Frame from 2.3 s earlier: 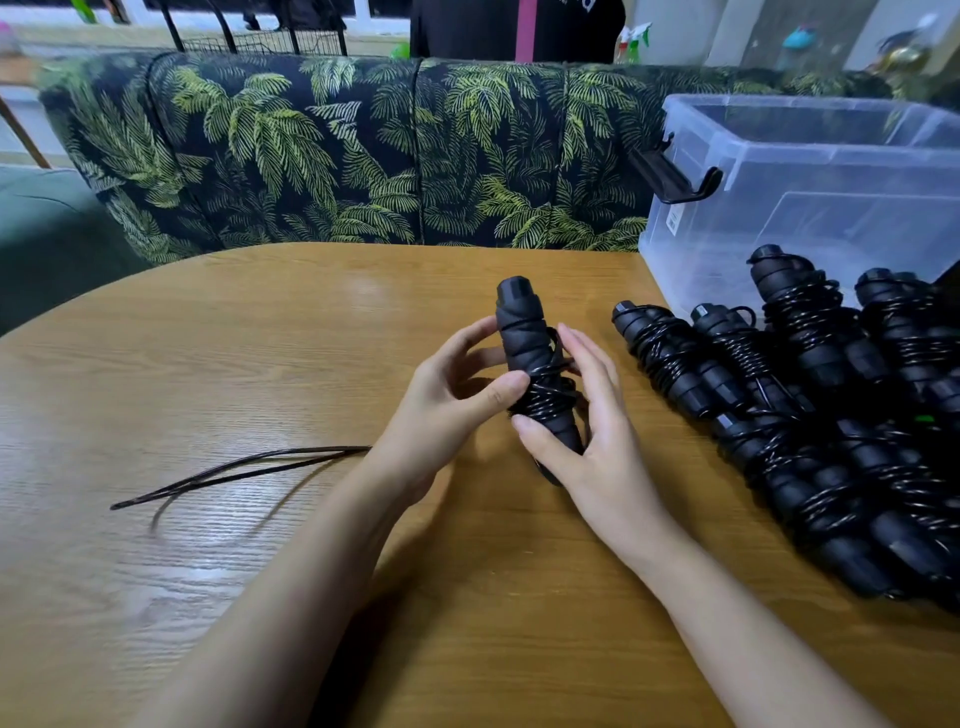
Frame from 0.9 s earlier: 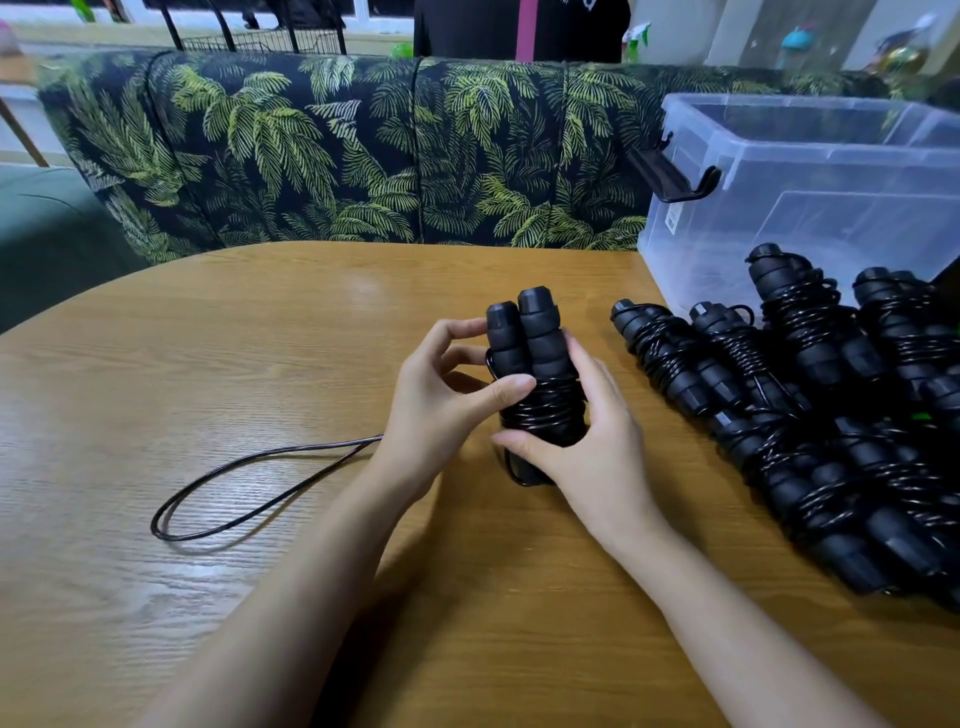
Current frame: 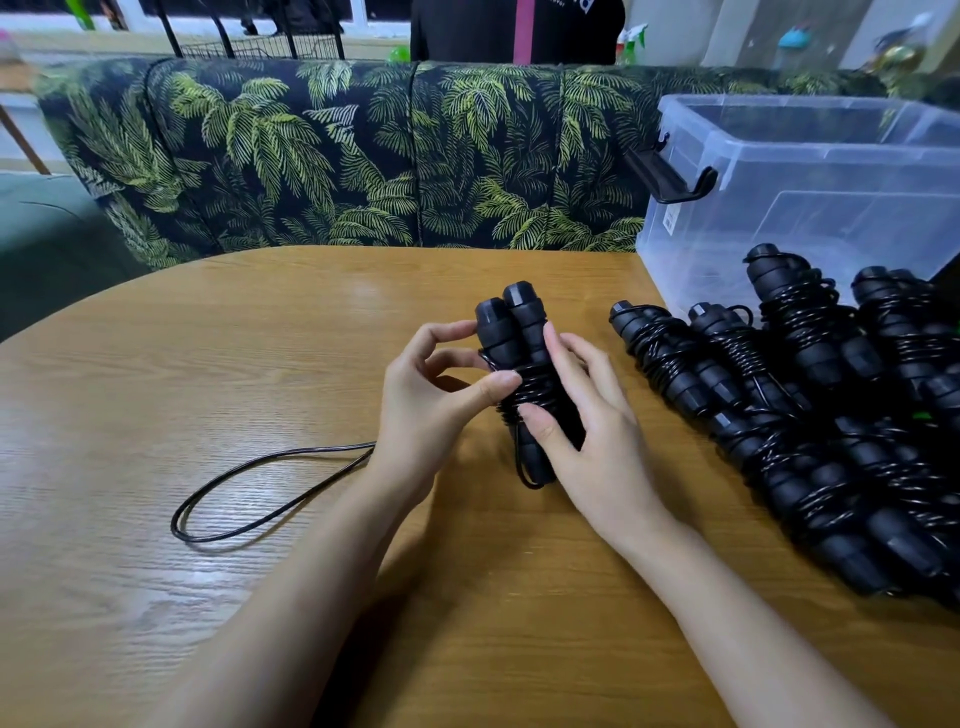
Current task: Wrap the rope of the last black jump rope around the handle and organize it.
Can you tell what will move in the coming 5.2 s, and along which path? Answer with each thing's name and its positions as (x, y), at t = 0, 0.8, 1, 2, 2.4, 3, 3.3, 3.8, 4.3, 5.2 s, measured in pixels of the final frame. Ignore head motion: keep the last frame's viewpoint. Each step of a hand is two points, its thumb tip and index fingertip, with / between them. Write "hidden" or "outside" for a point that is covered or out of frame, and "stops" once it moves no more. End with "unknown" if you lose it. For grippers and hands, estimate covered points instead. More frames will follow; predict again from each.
left hand: (524, 378)/(481, 329) (508, 378)/(485, 308) (508, 382)/(497, 315) (512, 374)/(490, 311) (510, 375)/(487, 310) (509, 372)/(488, 316) (509, 370)/(491, 316) (523, 388)/(508, 323) (522, 381)/(489, 306) (526, 384)/(507, 324)
right hand: (516, 407)/(547, 321) (509, 427)/(554, 354) (510, 428)/(540, 356) (506, 422)/(550, 336) (516, 417)/(566, 324) (508, 430)/(565, 326) (504, 415)/(575, 314) (505, 436)/(573, 326) (498, 445)/(554, 329) (498, 434)/(548, 326)

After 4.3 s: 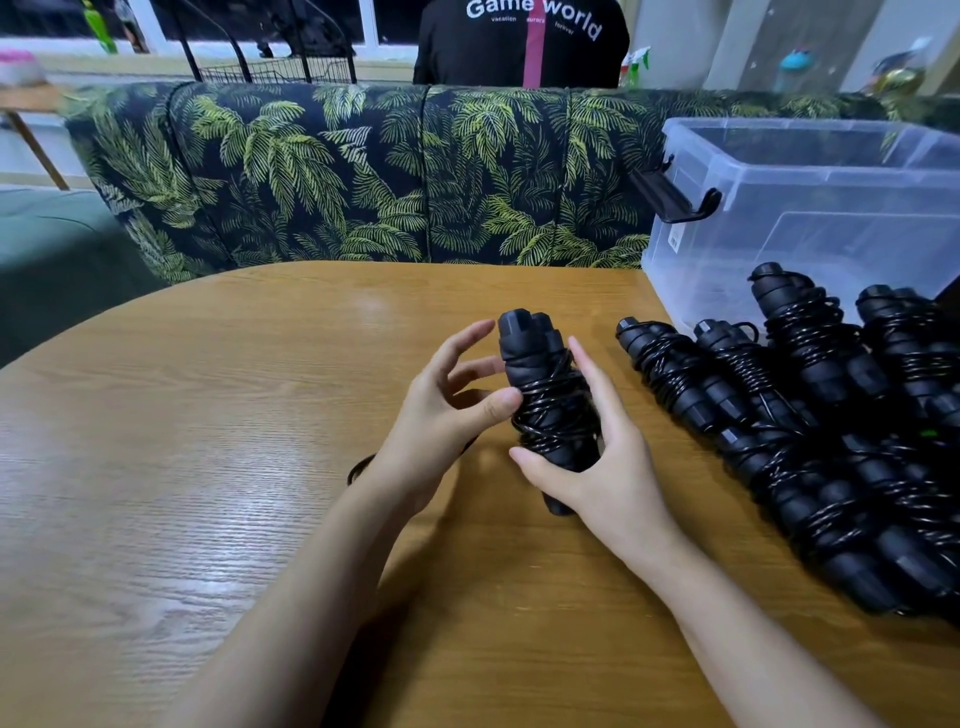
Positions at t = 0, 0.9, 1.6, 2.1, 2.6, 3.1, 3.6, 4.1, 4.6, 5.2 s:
black jump rope: (549, 405) (546, 400) (540, 402) (541, 406) (531, 401) (582, 385) (563, 389) (579, 383) (540, 400) (544, 408)
left hand: (531, 396)/(498, 323) (535, 399)/(516, 340) (518, 389)/(502, 341) (514, 387)/(493, 357) (507, 374)/(480, 356) (539, 406)/(521, 366) (496, 376)/(487, 348) (510, 388)/(503, 388) (507, 376)/(517, 344) (520, 391)/(508, 347)
right hand: (507, 459)/(562, 345) (507, 448)/(556, 342) (514, 439)/(559, 344) (513, 447)/(554, 344) (520, 422)/(551, 334) (553, 423)/(609, 328) (533, 435)/(574, 336) (541, 427)/(589, 342) (538, 438)/(547, 354) (506, 436)/(559, 331)

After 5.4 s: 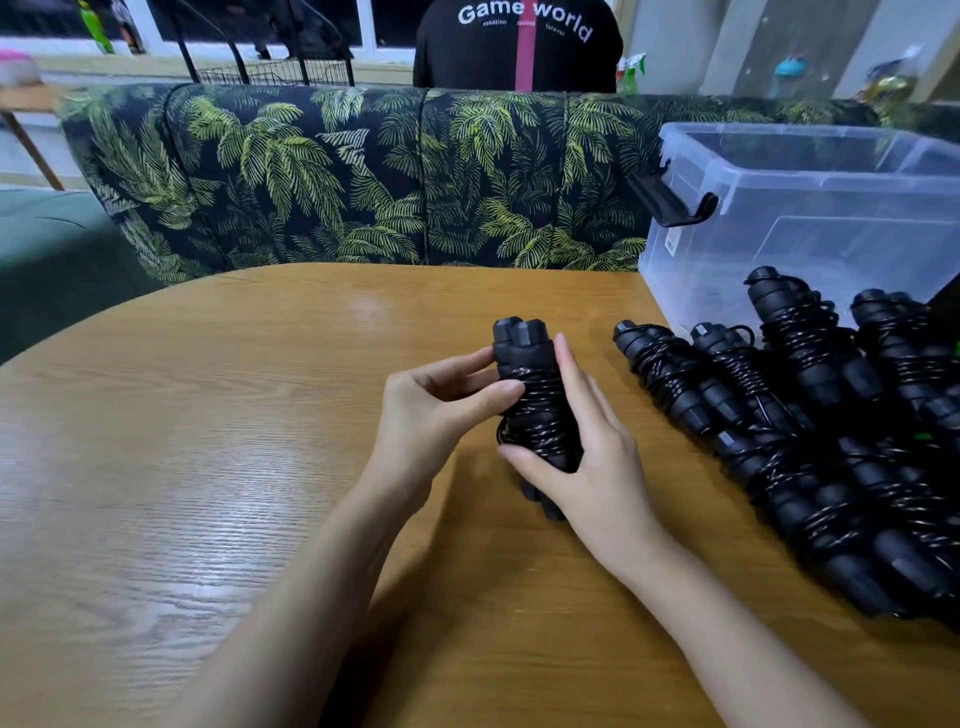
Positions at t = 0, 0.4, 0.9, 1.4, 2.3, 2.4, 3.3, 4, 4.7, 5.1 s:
black jump rope: (537, 411) (536, 412) (545, 410) (542, 409) (523, 424) (518, 429) (526, 429) (645, 488) (667, 499) (652, 500)
black jump rope: hidden hidden hidden hidden hidden hidden outside outside outside (925, 446)
left hand: (514, 391)/(499, 348) (515, 386)/(498, 349) (503, 379)/(496, 348) (488, 353)/(466, 393) (478, 349)/(462, 392) (471, 346)/(469, 382) (501, 364)/(516, 368) (650, 473)/(639, 430) (735, 512)/(688, 446) (717, 471)/(698, 460)
right hand: (491, 449)/(557, 331) (505, 443)/(550, 340) (547, 432)/(567, 342) (547, 431)/(560, 347) (493, 478)/(515, 366) (492, 484)/(508, 369) (501, 479)/(532, 355) (778, 500)/(749, 413) outside/(842, 457) outside

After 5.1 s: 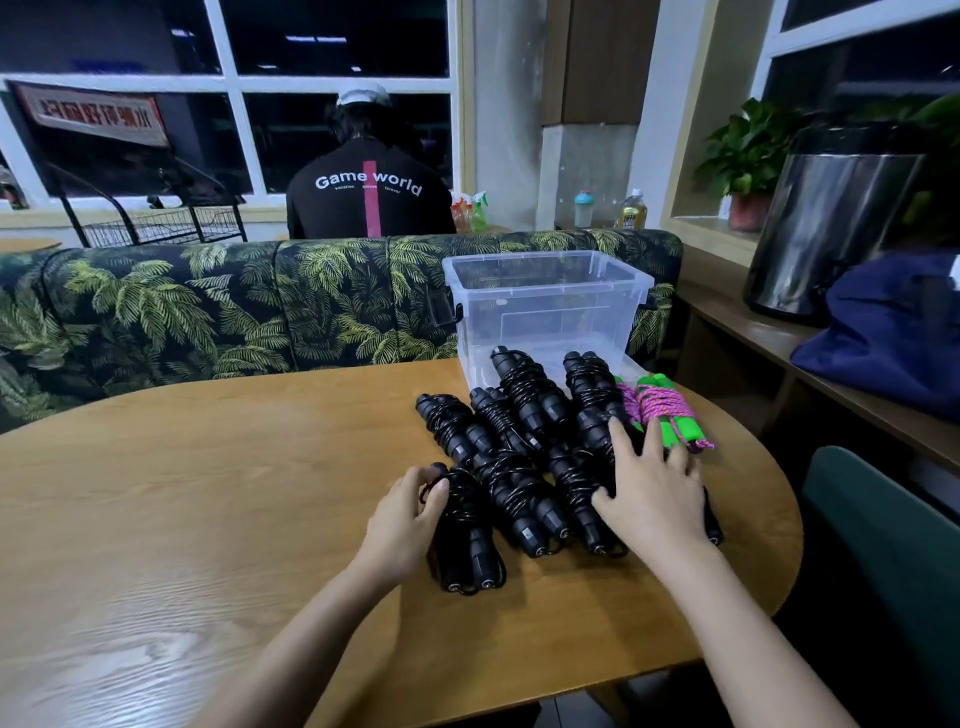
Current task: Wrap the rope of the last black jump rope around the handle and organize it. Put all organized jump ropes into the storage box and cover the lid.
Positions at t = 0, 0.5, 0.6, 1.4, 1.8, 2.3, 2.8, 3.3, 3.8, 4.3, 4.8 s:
black jump rope: (609, 447) (491, 444) (442, 450) (386, 541) (388, 525) stops
black jump rope: (530, 390) (530, 390) (530, 390) (530, 390) (518, 377) (505, 398) (520, 409) stops
clear plastic storage box: (543, 315) (543, 315) (543, 315) (543, 315) (543, 315) (543, 315) (543, 315) (542, 295) (364, 271) (236, 380) (237, 378)
left hand: (445, 481)/(445, 479) (454, 424)/(444, 407) (435, 419)/(416, 399) (368, 483)/(376, 457) (446, 409)/(422, 386) (471, 407)/(439, 366) (510, 329)/(507, 263) (477, 330)/(483, 270) (292, 324)/(281, 253) (162, 467)/(143, 389) (124, 433)/(80, 375)
right hand: (600, 485)/(617, 417) (472, 476)/(499, 401) (416, 483)/(446, 405) (458, 448)/(460, 417) (499, 407)/(527, 350) (493, 403)/(521, 354) (522, 341)/(533, 279) (529, 326)/(534, 271) (362, 313)/(360, 270) (234, 446)/(237, 401) (283, 465)/(246, 443)

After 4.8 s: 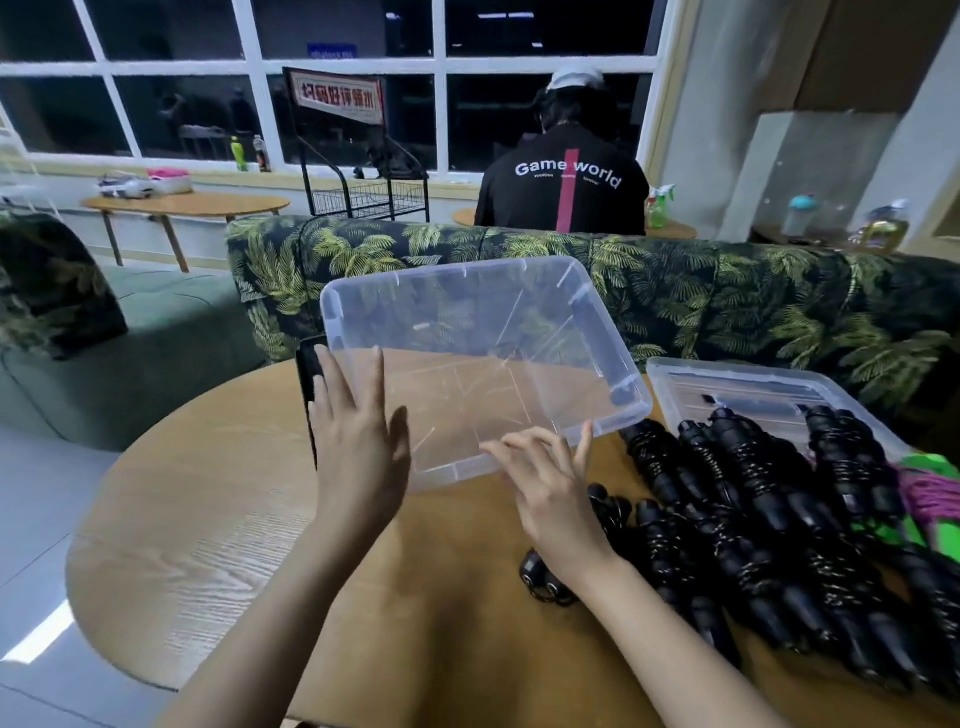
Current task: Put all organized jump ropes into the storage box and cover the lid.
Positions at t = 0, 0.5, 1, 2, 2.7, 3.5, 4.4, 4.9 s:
black jump rope: (578, 548) (564, 538) (570, 527) (409, 371) (421, 388) (432, 405) stops
black jump rope: (765, 468) (765, 468) (765, 468) (765, 468) (765, 468) (765, 468) (747, 453) (770, 409)
clear plastic storage box: (477, 372) (485, 362) (483, 356) (496, 360) (496, 359) (527, 378) (518, 380) (518, 380)
left hand: (394, 409)/(372, 351) (373, 426)/(380, 351) (398, 400)/(384, 340) (400, 387)/(370, 343) (409, 387)/(368, 345) (461, 436)/(456, 373) (462, 442)/(458, 379) (463, 439)/(458, 381)
right hand: (512, 469)/(487, 441) (523, 550)/(573, 493) (528, 586)/(564, 516) (396, 392)/(420, 341) (489, 442)/(475, 422) (526, 491)/(524, 470) (721, 464)/(769, 414) (738, 431)/(797, 378)

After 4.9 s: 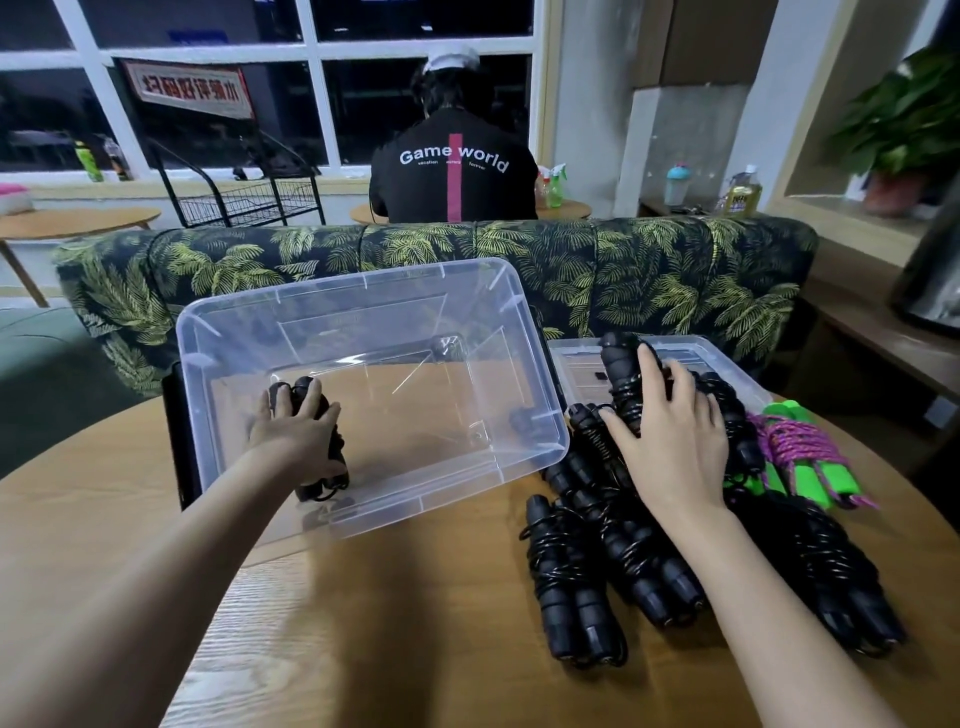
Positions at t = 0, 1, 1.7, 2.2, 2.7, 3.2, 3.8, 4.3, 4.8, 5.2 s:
black jump rope: (570, 578) (570, 578) (570, 578) (570, 578) (570, 578) (540, 569) (536, 448) (396, 389) (399, 403) (412, 405)
black jump rope: (307, 437) (296, 429) (300, 429) (315, 437) (298, 437) (295, 439) (294, 437) (294, 430) stops
black jump rope: (633, 387) (357, 419) (363, 418) (381, 425) (365, 423) (364, 423) (360, 425) (356, 419) (351, 417) (360, 449)
clear plastic storage box: (372, 398) (372, 398) (367, 380) (358, 385) stops
left hand: (345, 463)/(334, 400) (360, 444)/(351, 361) (389, 438)/(372, 375) (402, 446)/(388, 381) (382, 444)/(366, 382) (384, 443)/(368, 381) (387, 442)/(356, 366) (373, 451)/(350, 366) (380, 442)/(346, 363) (403, 411)/(388, 339)
right hand: (608, 413)/(653, 353) (354, 385)/(365, 363) (441, 479)/(447, 452) (527, 483)/(513, 441) (546, 556)/(561, 515) (510, 633)/(536, 528) (498, 491)/(532, 395) (377, 410)/(403, 333) (366, 409)/(386, 351) (454, 480)/(454, 435)

